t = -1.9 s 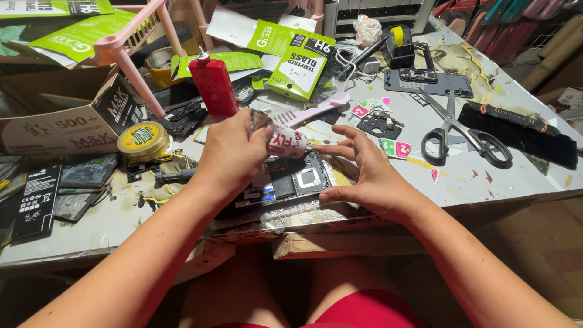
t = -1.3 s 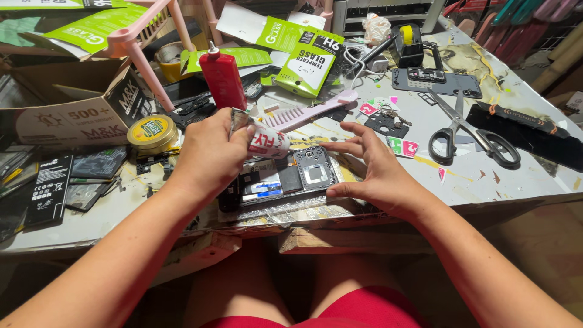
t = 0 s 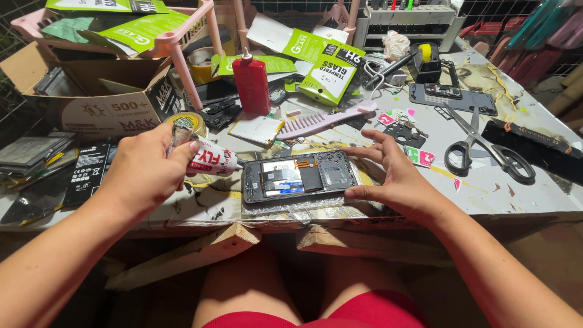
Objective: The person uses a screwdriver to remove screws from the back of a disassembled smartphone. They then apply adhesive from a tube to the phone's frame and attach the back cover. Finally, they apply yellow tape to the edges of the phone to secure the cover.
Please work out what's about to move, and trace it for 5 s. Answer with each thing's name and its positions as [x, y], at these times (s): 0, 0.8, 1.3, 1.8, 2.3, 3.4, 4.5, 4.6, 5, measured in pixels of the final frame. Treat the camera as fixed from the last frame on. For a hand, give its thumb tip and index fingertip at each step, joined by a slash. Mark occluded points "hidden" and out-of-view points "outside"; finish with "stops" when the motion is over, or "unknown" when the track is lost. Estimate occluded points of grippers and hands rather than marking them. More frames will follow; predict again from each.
white and red adhesive tube: [208, 158] [206, 193] [213, 193] [243, 189] [291, 177] [262, 132] [220, 140] stops
black smartphone body: [297, 177] [296, 182] [297, 182] [299, 182] [319, 179] [300, 183] [291, 182] [292, 182] [299, 176]
left hand: [196, 144]/[193, 144] [192, 178]/[177, 186] [199, 180]/[190, 179] [235, 171]/[215, 175] [280, 161]/[275, 161] [253, 125]/[261, 135] [212, 144]/[182, 137] [218, 145]/[170, 123] [271, 154]/[252, 129]
right hand: [347, 198]/[360, 134] [347, 198]/[359, 138] [348, 199]/[359, 138] [349, 201]/[360, 136] [351, 203]/[364, 132] [349, 204]/[362, 133] [341, 206]/[347, 147] [342, 204]/[348, 146] [341, 202]/[358, 125]

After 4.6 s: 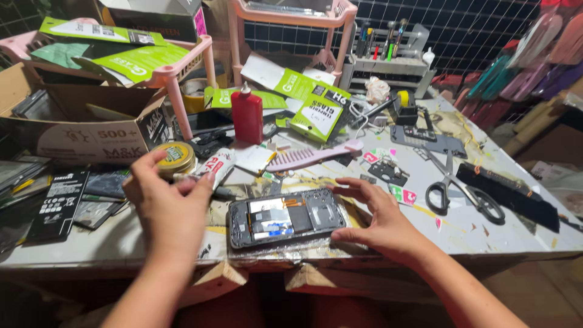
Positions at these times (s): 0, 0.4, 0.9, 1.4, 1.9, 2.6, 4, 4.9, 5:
black smartphone body: [286, 217] [295, 211] [295, 211] [295, 211] [295, 211] [295, 211] hidden [302, 220] [302, 220]
dark phone back cover: [428, 141] [428, 141] [428, 141] [428, 141] [428, 141] [473, 142] [345, 227] [310, 214] [311, 214]
left hand: [209, 175]/[162, 151] [268, 189]/[248, 162] [297, 182]/[280, 154] [392, 207]/[370, 173] [487, 158]/[475, 127] [450, 147]/[448, 132] [307, 258]/[313, 174] [295, 240]/[319, 204] [297, 242]/[320, 205]
right hand: [333, 239]/[338, 181] [331, 237]/[348, 161] [336, 225]/[350, 163] [452, 142]/[457, 126] [408, 148]/[398, 137] [433, 144]/[431, 141] [366, 169]/[336, 198] [349, 233]/[339, 180] [347, 233]/[338, 182]

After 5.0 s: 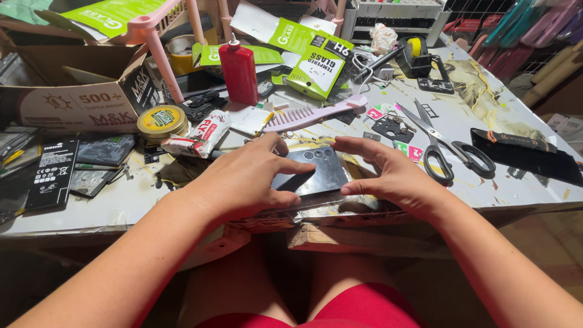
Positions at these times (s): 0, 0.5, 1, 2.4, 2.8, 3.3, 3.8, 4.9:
black smartphone body: [296, 182] [298, 182] [297, 180] [333, 231] [338, 229] [334, 229] [333, 242] [340, 266]
dark phone back cover: [301, 173] [306, 172] [304, 173] [348, 279] [359, 297] [341, 296] [331, 301] [332, 313]
left hand: [292, 204]/[315, 167] [293, 206]/[316, 168] [288, 210]/[317, 166] [326, 114]/[338, 120] [319, 117]/[353, 141] [329, 152]/[326, 154] [335, 160]/[321, 169] [323, 217]/[326, 239]
right hand: [343, 194]/[335, 142] [339, 187]/[332, 147] [337, 197]/[340, 133] [371, 140]/[339, 159] [391, 135]/[362, 154] [380, 136]/[357, 133] [349, 132]/[340, 142] [334, 202]/[331, 210]

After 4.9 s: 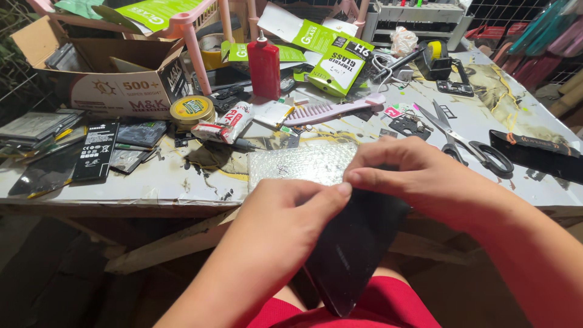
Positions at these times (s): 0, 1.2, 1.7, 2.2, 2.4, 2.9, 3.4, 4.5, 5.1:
black smartphone body: [355, 239] [403, 202] [554, 223] [552, 209] [540, 198] [581, 191] outside [534, 134] [524, 148]
dark phone back cover: [355, 239] [403, 202] [557, 224] [555, 210] [553, 207] [571, 198] outside [543, 142] [533, 175]
small black SIM tray: [447, 112] [447, 112] hidden hidden hidden hidden [515, 117] [506, 125] hidden
left hand: [342, 192]/[342, 217] [369, 128]/[366, 160] [493, 110]/[472, 117] [445, 108]/[444, 109] [444, 103]/[443, 105] [461, 112]/[460, 113] [537, 81]/[523, 57] [528, 82]/[509, 99] [520, 143]/[489, 141]
right hand: [352, 181]/[348, 191] [419, 164]/[386, 184] [560, 174]/[536, 177] [563, 164]/[534, 168] [558, 158]/[534, 165] [569, 156]/[557, 153] outside/[564, 126] [547, 98]/[500, 102] [540, 110]/[507, 110]

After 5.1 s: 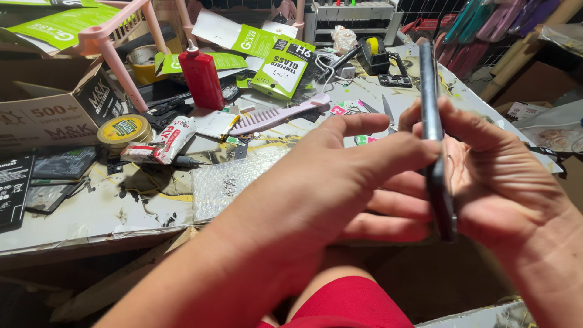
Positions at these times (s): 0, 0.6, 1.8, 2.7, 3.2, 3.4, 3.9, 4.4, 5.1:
black smartphone body: [436, 144] [336, 184] [334, 197] [323, 222] [323, 208] [331, 207] [345, 208] [394, 210] [377, 191]
dark phone back cover: [446, 169] [339, 187] [336, 199] [323, 222] [323, 208] [331, 207] [345, 208] [394, 210] [377, 191]
left hand: [423, 144]/[407, 140] [314, 181]/[302, 189] [310, 192]/[301, 194] [333, 173]/[310, 181] [326, 139]/[311, 161] [326, 143]/[309, 169] [334, 149]/[319, 177] [368, 183]/[361, 193] [357, 160]/[353, 171]
right hand: [446, 106]/[423, 107] [372, 146]/[364, 111] [379, 140]/[366, 139] [380, 139]/[361, 140] [360, 131]/[332, 140] [359, 135]/[331, 147] [360, 144]/[336, 153] [450, 159]/[434, 158] [393, 146]/[379, 140]

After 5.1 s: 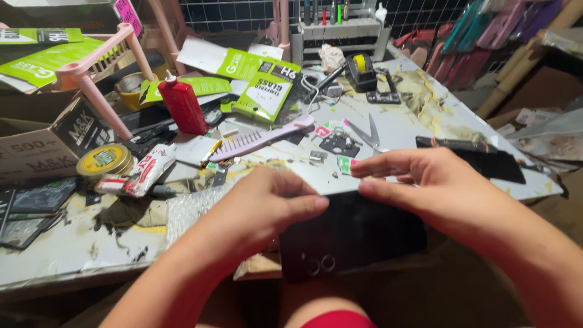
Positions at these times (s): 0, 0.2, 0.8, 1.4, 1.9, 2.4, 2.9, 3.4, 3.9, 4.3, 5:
black smartphone body: [353, 233] [349, 219] [339, 186] [289, 230] [245, 306] [304, 287] [335, 285] [338, 264] [353, 267] [355, 265] [356, 239]
dark phone back cover: [353, 233] [349, 219] [339, 186] [289, 230] [245, 306] [304, 287] [335, 285] [338, 264] [353, 267] [355, 265] hidden
black dispenser with yellow tape: [361, 72] [361, 72] [359, 73] [369, 68] [290, 189] [262, 193] [284, 185] [278, 190] [281, 186] [278, 190] [258, 195]
strip of yellowish tape: hidden hidden hidden hidden hidden hidden hidden hidden hidden [283, 199] [304, 220]
left hand: [326, 203]/[327, 212] [321, 201]/[319, 205] [311, 173]/[307, 168] [257, 220]/[253, 217] [203, 281]/[215, 282] [285, 232]/[285, 233] [283, 186]/[284, 201] [283, 190]/[280, 200] [280, 192]/[281, 201] [280, 211]/[278, 209] [271, 229]/[265, 150]
right hand: [366, 184]/[356, 174] [362, 97]/[369, 88] [349, 90]/[374, 83] [381, 83]/[375, 84] [290, 194]/[314, 193] [313, 242]/[313, 249] [317, 257]/[292, 201] [318, 228]/[287, 164] [322, 249]/[279, 187] [324, 244]/[274, 186] [351, 202]/[332, 238]

